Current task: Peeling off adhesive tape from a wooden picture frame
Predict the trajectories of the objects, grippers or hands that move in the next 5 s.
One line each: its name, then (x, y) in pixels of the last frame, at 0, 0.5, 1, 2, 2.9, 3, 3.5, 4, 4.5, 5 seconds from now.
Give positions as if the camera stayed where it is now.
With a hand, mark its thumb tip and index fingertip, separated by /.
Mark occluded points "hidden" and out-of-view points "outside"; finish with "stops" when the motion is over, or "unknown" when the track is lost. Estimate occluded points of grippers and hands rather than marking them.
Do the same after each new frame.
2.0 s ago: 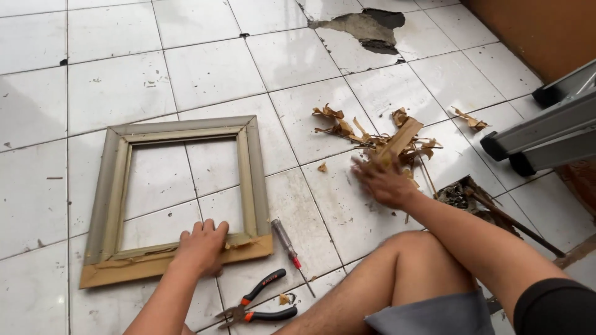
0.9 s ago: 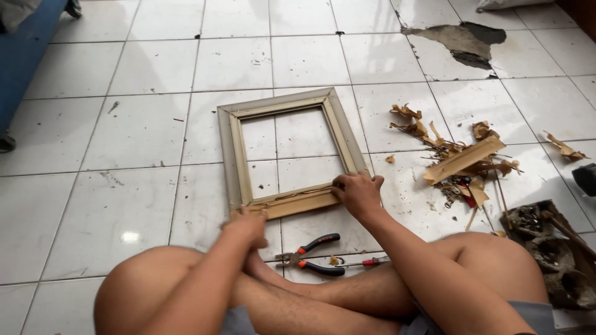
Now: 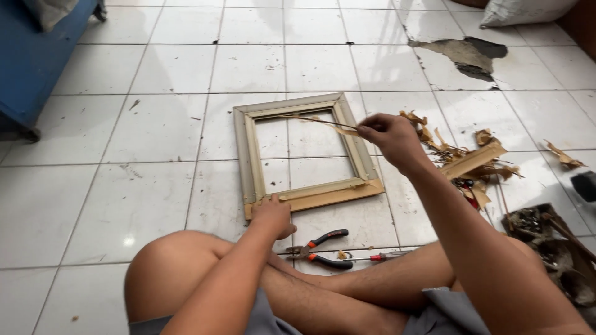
long thin brown tape strip: (331, 125) (461, 182) hidden hidden hidden hidden hidden hidden hidden hidden
torn brown tape piece: hidden hidden hidden (256, 216) (246, 217) (246, 215) (259, 210) (279, 200) (380, 151) (431, 186)
left hand: (292, 228)/(282, 210) (310, 217)/(304, 205) (225, 205)/(230, 193) (242, 212)/(217, 226) (225, 210)/(213, 217) (224, 212)/(215, 216) (215, 219)/(221, 210) (211, 221)/(230, 202) (218, 219)/(228, 208) (238, 216)/(252, 203)
right hand: (357, 133)/(360, 127) (482, 193)/(485, 183) (394, 177)/(396, 175) (251, 205)/(256, 199) (252, 210)/(250, 210) (253, 210)/(250, 208) (261, 193)/(257, 198) (286, 160)/(297, 171) (405, 111)/(413, 116) (444, 162)/(457, 149)

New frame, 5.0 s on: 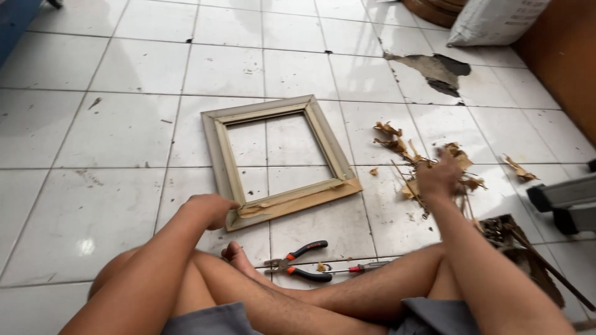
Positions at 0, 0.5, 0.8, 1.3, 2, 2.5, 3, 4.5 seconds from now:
small brown tape scrap: (250, 210) (244, 214) (238, 211) (247, 205) (249, 206) (267, 184) (429, 194) hidden
narrow brown tape strip: hidden hidden hidden hidden hidden (299, 195) (299, 195) (359, 182)
left hand: (220, 221)/(234, 207) (209, 222)/(224, 215) (206, 221)/(218, 218) (210, 226)/(215, 222) (202, 227)/(220, 215) (203, 224)/(223, 213) (233, 220)/(240, 211) (238, 227)/(249, 206)
right hand: (421, 166)/(433, 154) (243, 219)/(247, 212) (240, 213)/(244, 211) (257, 205)/(256, 198) (258, 207)/(256, 204) (275, 190)/(279, 184) (436, 189)/(441, 188) (375, 182)/(378, 185)

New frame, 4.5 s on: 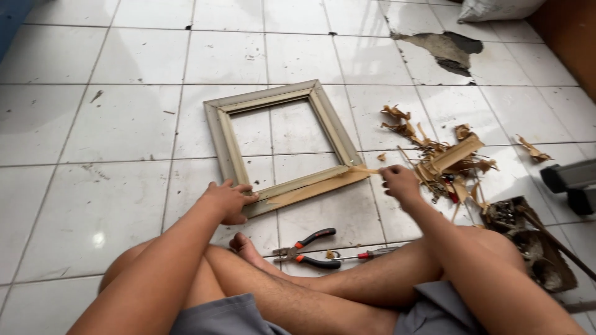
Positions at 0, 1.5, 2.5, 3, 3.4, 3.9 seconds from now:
curled brown tape strip: (303, 195) (316, 189) (356, 177) (464, 190) (476, 194) (476, 194)
left hand: (244, 218)/(254, 197) (231, 211)/(250, 203) (235, 217)/(249, 201) (248, 215)/(257, 192) (242, 217)/(246, 195) (242, 219)/(254, 200)
right hand: (381, 171)/(384, 173) (274, 200)/(272, 199) (379, 162)/(375, 159) (474, 186)/(488, 181) (376, 180)/(373, 174) (294, 192)/(289, 188)

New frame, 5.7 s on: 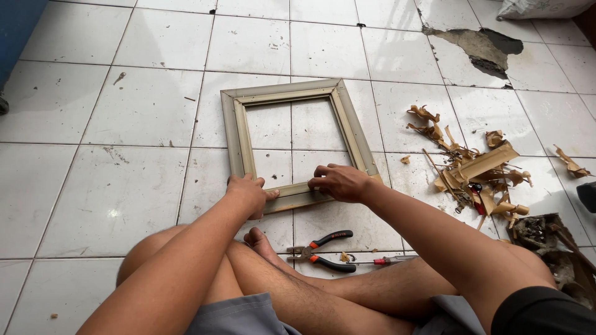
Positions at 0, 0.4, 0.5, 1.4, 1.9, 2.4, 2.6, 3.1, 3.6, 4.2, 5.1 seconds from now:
wide brown tape strip: (340, 188) (338, 188) (336, 188) (337, 185) (349, 189) (400, 181) (459, 172) (464, 178) (485, 172) (485, 172) hidden
right hand: (319, 188)/(311, 185) (320, 188)/(312, 186) (323, 187)/(317, 187) (332, 179)/(334, 179) (342, 184)/(343, 185) (434, 180)/(431, 179) (484, 175)/(485, 171) (447, 173)/(453, 170) (374, 179)/(374, 175) (377, 180)/(377, 173) (463, 181)/(466, 184)

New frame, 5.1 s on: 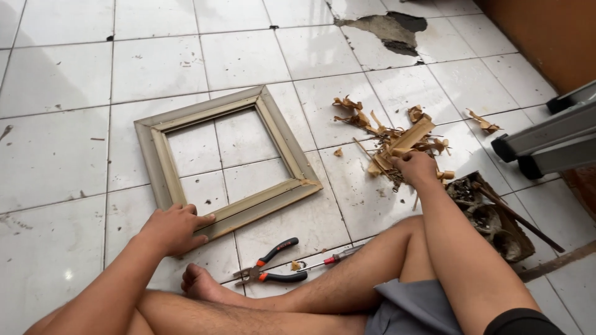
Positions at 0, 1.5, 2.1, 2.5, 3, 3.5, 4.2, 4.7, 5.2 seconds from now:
left hand: (203, 238)/(209, 221) (211, 239)/(223, 221) stops
right hand: (393, 161)/(397, 163) (322, 186)/(319, 182) (356, 175)/(353, 164) (324, 188)/(324, 186) (322, 177)/(324, 173) (325, 187)/(327, 185) stops

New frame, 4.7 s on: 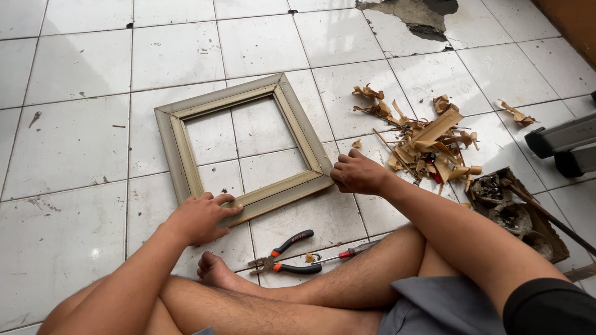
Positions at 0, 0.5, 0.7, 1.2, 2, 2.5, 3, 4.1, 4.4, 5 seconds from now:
wooden picture frame: (243, 146) (245, 148) (244, 146) (245, 147) (243, 146) (243, 149) (243, 146) (256, 136) (258, 139) (257, 141)
thin brown tape sliver: hidden hidden hidden hidden hidden (331, 174) (301, 182) (307, 186) (302, 200) (299, 209)
left hand: (225, 230)/(239, 210) (216, 235)/(238, 211) (216, 235)/(238, 210) (215, 234)/(237, 209) (214, 236)/(237, 208) (214, 236)/(237, 209) (224, 235)/(241, 205) (245, 242)/(248, 202) (248, 245)/(250, 201) (250, 246)/(250, 202)
right hand: (338, 182)/(341, 178) (343, 183)/(341, 176) (340, 180)/(342, 177) (339, 173)/(344, 170) (333, 172)/(332, 172) (333, 172)/(334, 168) (324, 169)/(324, 162) (314, 174)/(315, 173) (314, 183)/(317, 172) (308, 189)/(308, 177)

